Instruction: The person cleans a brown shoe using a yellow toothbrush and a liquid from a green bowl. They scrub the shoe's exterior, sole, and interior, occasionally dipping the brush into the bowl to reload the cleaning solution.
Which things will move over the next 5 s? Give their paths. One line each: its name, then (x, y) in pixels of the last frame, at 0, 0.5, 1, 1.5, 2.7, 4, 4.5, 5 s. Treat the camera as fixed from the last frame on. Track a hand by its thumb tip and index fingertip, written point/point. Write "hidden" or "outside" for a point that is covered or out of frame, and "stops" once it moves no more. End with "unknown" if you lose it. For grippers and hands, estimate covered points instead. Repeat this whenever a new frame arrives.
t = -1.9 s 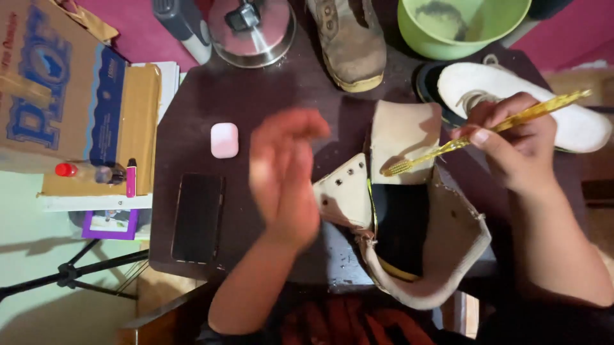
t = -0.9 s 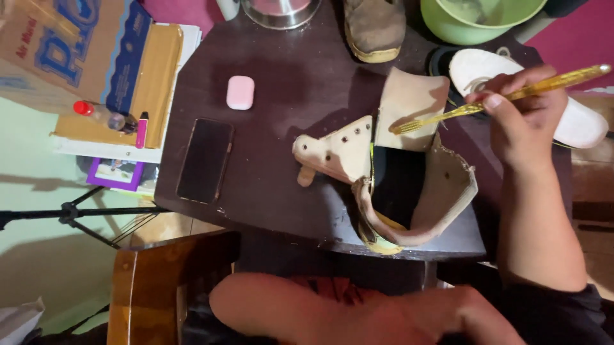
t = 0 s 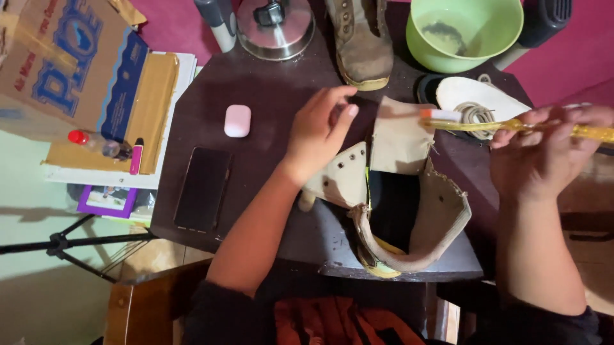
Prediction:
yellow toothbrush: (523, 127) (335, 133) (333, 121) (338, 126) (350, 125) (353, 101) (366, 102) (332, 73)
brown boot with open flaps: (391, 190) (391, 190) (368, 186) (374, 184) (398, 188) (382, 203) (397, 207) (370, 174)
black insole with green underside and pale liner: (391, 206) (391, 206) hidden hidden (408, 195) (448, 235) (438, 239) outside
left hand: (354, 112)/(358, 98) (309, 105)/(337, 116) (342, 104)/(343, 124) (348, 107)/(348, 122) (394, 156)/(359, 134) (332, 141)/(376, 102) (377, 151)/(385, 114) (343, 113)/(359, 129)
right hand: (559, 126)/(568, 118) (369, 173)/(348, 151) (375, 221)/(351, 216) (361, 219)/(352, 217) (420, 227)/(417, 219) (449, 263)/(431, 245) (465, 292)/(434, 259) outside

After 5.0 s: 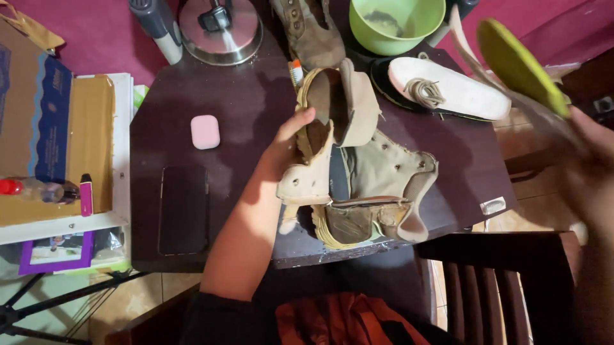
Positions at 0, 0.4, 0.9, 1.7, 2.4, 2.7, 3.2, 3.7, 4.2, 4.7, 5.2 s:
yellow toothbrush: (296, 75) (294, 78) (304, 86) (189, 336) (427, 274) (476, 14) (424, 10) (433, 49) (402, 80) (407, 83) (443, 133)
brown boot with open flaps: (353, 163) (348, 166) (358, 168) (331, 170) (326, 170) (326, 170) (326, 170) (320, 165) (362, 147) (370, 154) (285, 114)
black insole with green underside and pale liner: (526, 77) (442, 108) stops
left hand: (314, 111)/(331, 123) (316, 108)/(322, 136) (317, 101)/(320, 118) (197, 325)/(256, 259) (419, 283)/(437, 243) (331, 288)/(310, 292) (289, 232)/(282, 231) (274, 184)/(270, 171) (317, 126)/(330, 127) (329, 116)/(338, 127) (261, 126)/(234, 78)
right hand: (567, 159)/(570, 112) (445, 145)/(457, 115) (367, 118)/(363, 84) (363, 136)/(353, 103) (543, 322)/(509, 296) (500, 7)/(487, 4) (412, 9)/(409, 13) (461, 72)/(448, 63) (429, 110)/(415, 94) (430, 138)/(425, 104) (481, 149)/(481, 129)

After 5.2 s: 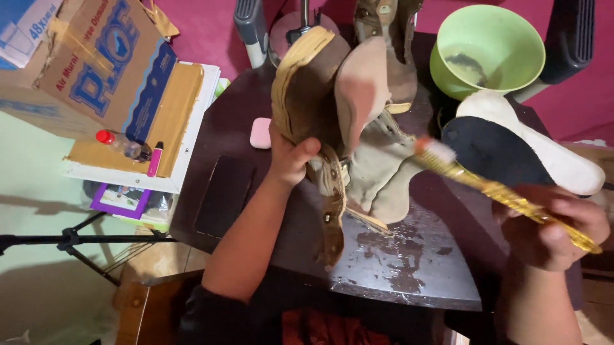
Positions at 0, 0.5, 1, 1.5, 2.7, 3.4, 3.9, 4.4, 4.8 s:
yellow toothbrush: (507, 196) (450, 174) (442, 187) (445, 192) (454, 201) (458, 230) (512, 197) (499, 188) (506, 185)
brown boot with open flaps: (341, 134) (342, 126) (354, 134) (353, 133) (377, 141) (355, 124) (354, 127) (357, 123) (363, 121)
left hand: (315, 140)/(304, 91) (312, 135)/(293, 90) (332, 153)/(307, 84) (322, 145)/(306, 92) (347, 166)/(348, 144) (324, 145)/(311, 109) (326, 146)/(319, 115) (328, 146)/(322, 115) (331, 148)/(326, 116)
right hand: (550, 227)/(554, 206) (470, 192)/(460, 182) (452, 196)/(442, 198) (456, 208)/(449, 197) (434, 208)/(440, 192) (468, 260)/(454, 232) (500, 211)/(560, 214) (534, 205)/(515, 203) (549, 203)/(522, 199)

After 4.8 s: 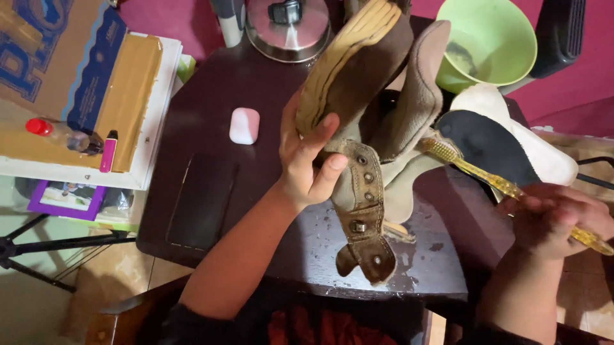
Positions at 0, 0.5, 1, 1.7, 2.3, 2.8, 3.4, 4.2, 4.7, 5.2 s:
yellow toothbrush: (516, 194) (468, 195) (489, 201) (488, 183) (544, 155) (550, 160) (473, 219) (454, 210) (441, 211) (461, 225)
brown boot with open flaps: (374, 125) (390, 119) (371, 147) (371, 132) (390, 133) (403, 120) (376, 123) (382, 130) (359, 145) (365, 151)
left hand: (337, 156)/(334, 119) (359, 149)/(345, 61) (314, 141)/(336, 122) (333, 161)/(330, 126) (348, 158)/(354, 122) (354, 161)/(364, 125) (336, 153)/(336, 116) (340, 154)/(335, 118) (339, 163)/(302, 118) (338, 171)/(325, 148)
right hand: (568, 217)/(530, 207) (501, 222)/(488, 227) (462, 215)/(446, 202) (488, 198)/(491, 188) (521, 161)/(514, 161) (519, 172)/(503, 151) (486, 225)/(481, 226) (469, 231)/(452, 217) (439, 235)/(446, 222) (452, 238)/(451, 228)

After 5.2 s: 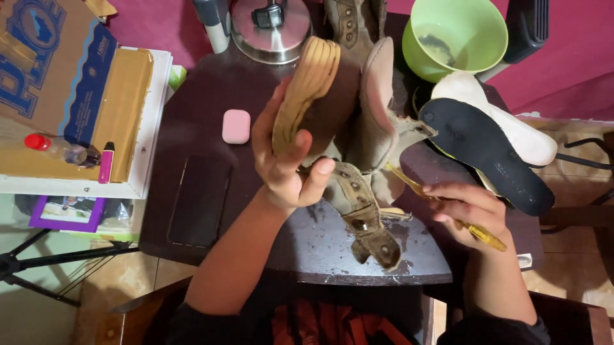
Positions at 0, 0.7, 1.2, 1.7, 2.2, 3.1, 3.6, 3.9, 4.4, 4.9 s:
yellow toothbrush: (443, 205) (497, 155) (502, 145) (500, 169) (464, 178) (439, 196) (475, 216) (495, 196) (469, 207) (403, 209)
brown boot with open flaps: (343, 139) (336, 135) (347, 142) (341, 138) (349, 136) (340, 136) (342, 137) (332, 130) stops
left hand: (322, 159)/(306, 138) (310, 152)/(293, 126) (319, 161)/(312, 144) (313, 157)/(299, 131) (318, 157)/(303, 134) (311, 155)/(294, 126) (310, 155)/(291, 129) (302, 150)/(278, 118) (295, 143)/(270, 110) (305, 151)/(283, 122)
right hand: (436, 217)/(435, 209) (490, 161)/(502, 165) (475, 149)/(487, 154) (476, 170)/(476, 179) (464, 182)/(468, 184) (453, 193)/(460, 198) (496, 221)/(473, 209) (537, 191)/(525, 197) (476, 218)/(457, 217) (395, 230)/(402, 221)

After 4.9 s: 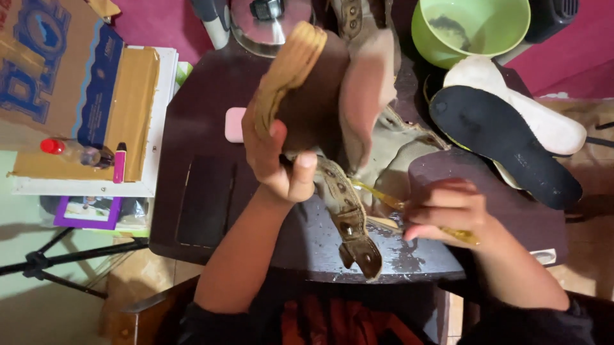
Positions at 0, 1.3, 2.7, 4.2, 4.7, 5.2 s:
yellow toothbrush: (413, 210) (415, 195) (438, 189) (508, 164) (486, 159) (478, 155)
brown boot with open flaps: (331, 134) (345, 144) (373, 160) (335, 133) (329, 123) (317, 113)
left hand: (305, 155)/(278, 127) (324, 160)/(308, 155) (334, 172)/(326, 153) (303, 149)/(277, 119) (291, 138)/(256, 104) (276, 127)/(238, 92)
right hand: (404, 233)/(412, 222) (412, 214)/(408, 208) (448, 215)/(438, 206) (534, 183)/(529, 185) (529, 161)/(524, 174) (522, 154)/(515, 167)

